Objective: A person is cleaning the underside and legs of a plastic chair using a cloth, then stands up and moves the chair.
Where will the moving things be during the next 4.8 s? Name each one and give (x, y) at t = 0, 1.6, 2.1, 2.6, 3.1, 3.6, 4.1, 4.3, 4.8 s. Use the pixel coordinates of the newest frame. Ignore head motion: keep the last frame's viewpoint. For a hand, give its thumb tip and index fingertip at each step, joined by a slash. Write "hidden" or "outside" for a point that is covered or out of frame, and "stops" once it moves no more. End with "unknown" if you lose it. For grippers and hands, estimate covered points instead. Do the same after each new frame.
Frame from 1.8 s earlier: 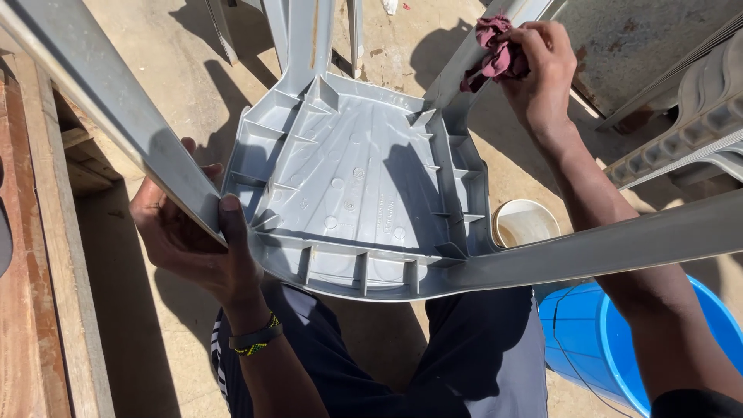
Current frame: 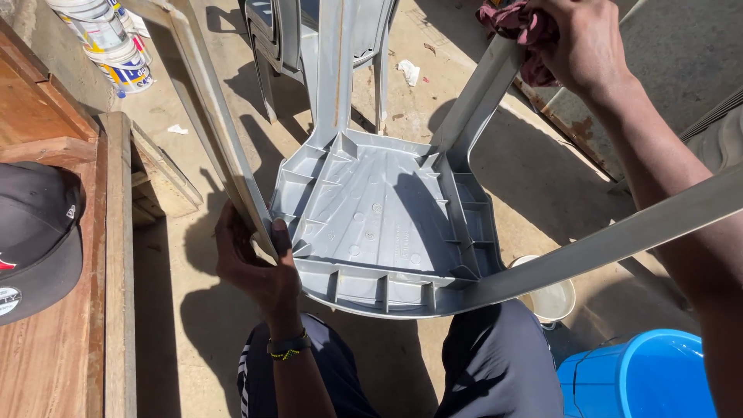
grey plastic armchair: (377, 215) (377, 221) (373, 215) (363, 223) (362, 224) (374, 249) stops
maroon cloth: (520, 29) (488, 226) (474, 256) (460, 298) (452, 364) (349, 106) (350, 138) (351, 149) (399, 45)
left hand: (277, 219)/(231, 200) (241, 205)/(201, 204) (254, 193)/(245, 197) (245, 206)/(236, 203) (263, 195)/(226, 183) (261, 218)/(229, 199) (257, 223)/(250, 220) (264, 217)/(233, 190) (256, 220)/(228, 197)
right hand: (522, 43)/(518, 27) (522, 233)/(480, 218) (491, 293)/(484, 299) (477, 310)/(453, 318) (455, 350)/(471, 344) (375, 117)/(350, 113) unknown

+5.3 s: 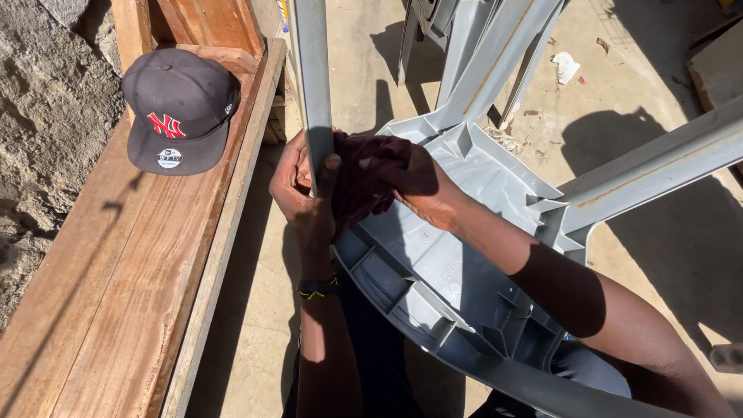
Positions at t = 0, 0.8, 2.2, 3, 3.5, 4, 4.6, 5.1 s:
grey plastic armchair: (459, 238) (465, 250) (462, 204) (465, 206) (457, 202) (458, 204) (448, 205) (444, 188)
maroon cloth: (366, 174) (320, 95) (604, 151) (601, 211) outside (700, 119) (564, 250) (508, 247)
left hand: (334, 157)/(318, 128) (314, 157)/(330, 157) (333, 156)/(333, 141) (333, 152)/(342, 144) (335, 150)/(336, 121) (334, 157)/(328, 128) (337, 153)/(336, 118) (337, 140)/(330, 114)
right hand: (376, 163)/(360, 140) (353, 132)/(327, 104) (629, 137)/(622, 139) (651, 231)/(620, 205) outside outside/(698, 91) (632, 239)/(563, 236) (537, 245)/(509, 220)

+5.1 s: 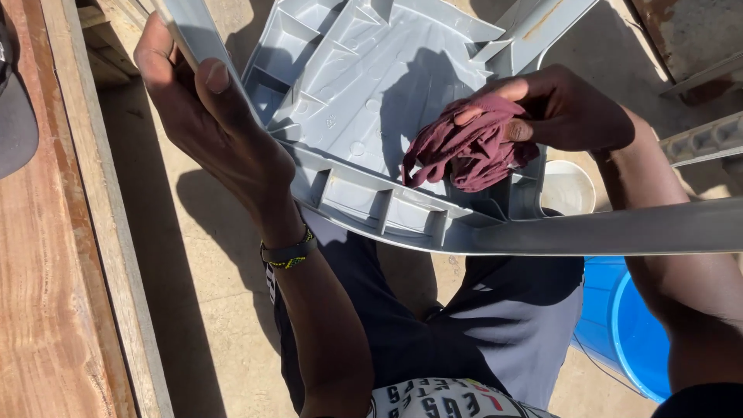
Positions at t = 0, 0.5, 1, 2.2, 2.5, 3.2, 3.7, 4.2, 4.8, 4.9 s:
grey plastic armchair: (389, 99) (377, 130) (380, 132) (379, 142) (397, 133) (423, 129) (395, 121) (403, 133) stops
maroon cloth: (470, 145) (414, 193) (378, 201) (355, 169) (362, 164) (372, 181) (399, 180) (379, 187) (369, 180) (411, 170)
left hand: (201, 66)/(168, 17) (204, 69)/(210, 58) (211, 76)/(172, 33) (243, 75)/(181, 15) (301, 85)/(230, 21) (352, 68)/(273, 18) (321, 114)/(249, 30) (342, 99)/(265, 27) (336, 118)/(277, 24) (339, 115)/(273, 32)
right hand: (504, 135)/(463, 112) (441, 229)/(443, 222) (418, 233)/(404, 219) (393, 209)/(346, 204) (390, 203)/(360, 202) (356, 181)/(379, 120) (398, 180)/(362, 140) (391, 192)/(375, 146) (370, 164)/(407, 167) (407, 149)/(406, 139)

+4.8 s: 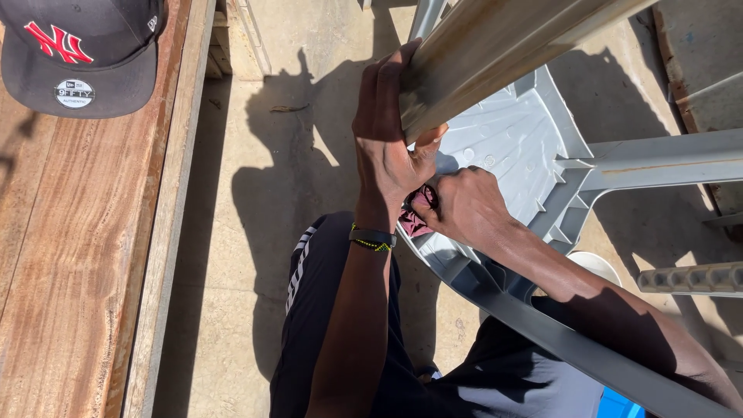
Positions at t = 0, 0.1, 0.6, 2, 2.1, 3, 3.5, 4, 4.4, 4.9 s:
grey plastic armchair: (488, 163) (484, 163) (497, 167) (492, 162) (494, 166) (507, 167) (516, 172) (499, 174) (496, 174) (491, 171)
maroon cloth: (418, 212) (461, 214) (425, 219) (440, 209) (421, 204) (445, 158) (470, 182) (449, 191) (391, 188) (384, 194)
left hand: (438, 136)/(409, 53) (439, 135)/(404, 58) (457, 134)/(429, 50) (448, 128)/(418, 54) (451, 125)/(421, 50) (461, 129)/(428, 46) (408, 106)/(439, 32) (369, 97)/(409, 53) (292, 114)/(376, 29) (322, 170)/(392, 31)
right hand: (424, 198)/(458, 210) (464, 193)/(464, 186) (432, 202)/(431, 159) (445, 220)/(437, 190) (431, 190)/(427, 189) (442, 171)/(432, 169) (429, 180)/(418, 173) (399, 214)/(383, 169) stops

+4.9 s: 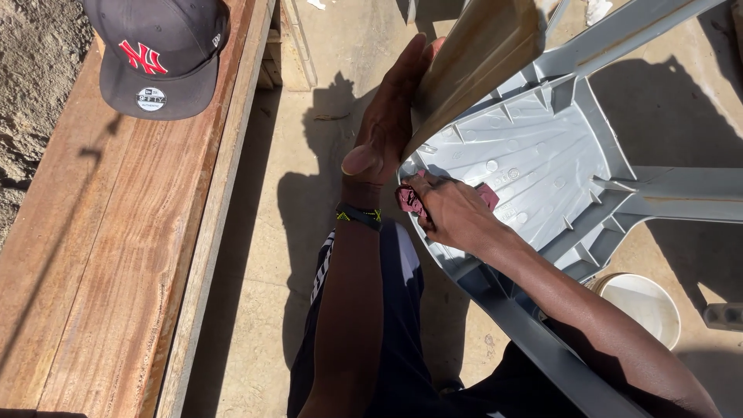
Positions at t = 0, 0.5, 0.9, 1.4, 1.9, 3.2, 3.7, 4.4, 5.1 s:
grey plastic armchair: (511, 176) (518, 176) (530, 176) (524, 174) (528, 168) (512, 157) (524, 166) (620, 99) (578, 151)
maroon cloth: (412, 200) (412, 201) (492, 179) (462, 138) (466, 123) (594, 162) (607, 208) (623, 194) (555, 279)
left hand: (346, 171)/(418, 44) (453, 167)/(428, 55) (445, 145)/(412, 66) (429, 134)/(405, 74) (429, 110)/(419, 66) (331, 205)/(345, 181) (501, 36)/(479, 80) (523, 86)/(509, 39) (474, 152)/(446, 138)
right hand: (429, 216)/(409, 178) (432, 222)/(410, 179) (483, 176)/(481, 147) (458, 121)/(453, 84) (472, 126)/(480, 94) (614, 157)/(628, 161) (656, 171)/(617, 181) (651, 205)/(650, 200) (546, 268)/(539, 261)

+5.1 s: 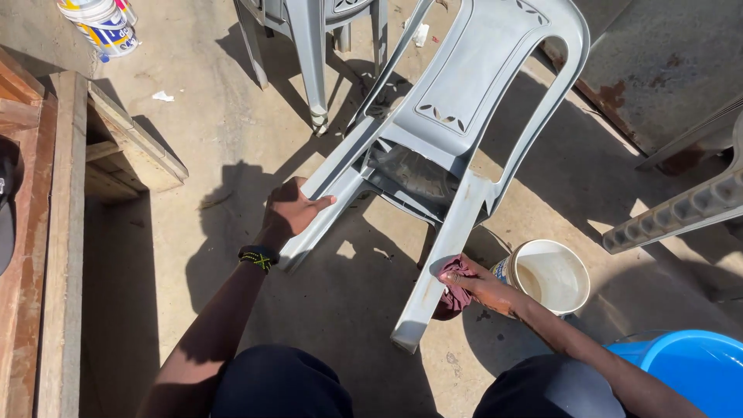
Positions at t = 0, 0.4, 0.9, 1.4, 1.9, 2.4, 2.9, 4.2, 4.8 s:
grey plastic armchair: (420, 163) (405, 160) (396, 159) (402, 163) (406, 163) (413, 167) (413, 165) (425, 167) (431, 92)
maroon cloth: (455, 286) (460, 156) (413, 146) (381, 139) (442, 162) (359, 192) (437, 185) (552, 121) (714, 23)
left hand: (334, 197)/(307, 192) (326, 206)/(306, 185) (318, 207)/(304, 184) (315, 208)/(303, 186) (322, 209)/(310, 183) (324, 215)/(311, 192) (323, 210)/(312, 186) (331, 218)/(317, 193) (314, 218)/(284, 186)
right hand: (441, 281)/(437, 272) (450, 173)/(459, 130) (415, 164)/(424, 157) (381, 148)/(384, 147) (439, 188)/(445, 178) (368, 196)/(358, 178) (466, 171)/(464, 174) (548, 134)/(533, 126) (690, 46)/(670, 45)

